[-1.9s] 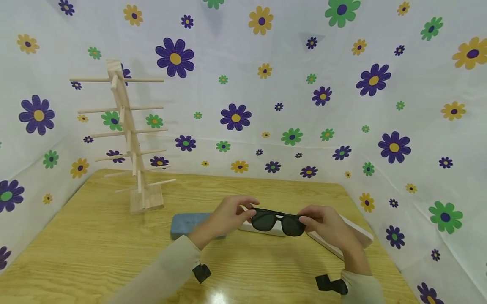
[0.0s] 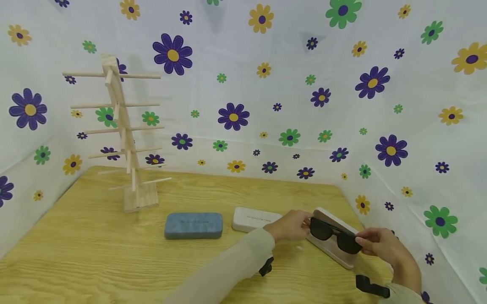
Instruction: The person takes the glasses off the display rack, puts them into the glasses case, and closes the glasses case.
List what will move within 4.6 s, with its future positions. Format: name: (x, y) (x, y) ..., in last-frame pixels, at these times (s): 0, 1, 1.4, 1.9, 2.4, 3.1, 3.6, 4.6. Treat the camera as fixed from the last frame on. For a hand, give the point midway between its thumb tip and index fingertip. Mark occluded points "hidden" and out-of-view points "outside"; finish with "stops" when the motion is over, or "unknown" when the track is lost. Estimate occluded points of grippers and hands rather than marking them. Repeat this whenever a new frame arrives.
black sunglasses: (335, 235) (329, 239) (329, 239) (328, 239) (321, 238) stops
white hinged glasses case: (334, 239) (331, 234) (331, 234) (331, 234) (324, 233) (322, 234) (322, 233) (321, 237)
left hand: (311, 221) (305, 225) (306, 236) (301, 241) (294, 238) (298, 211) (305, 209) (304, 219)
right hand: (354, 236) (343, 234) (346, 232) (345, 234) (337, 236) (354, 223) (346, 221) (342, 229)

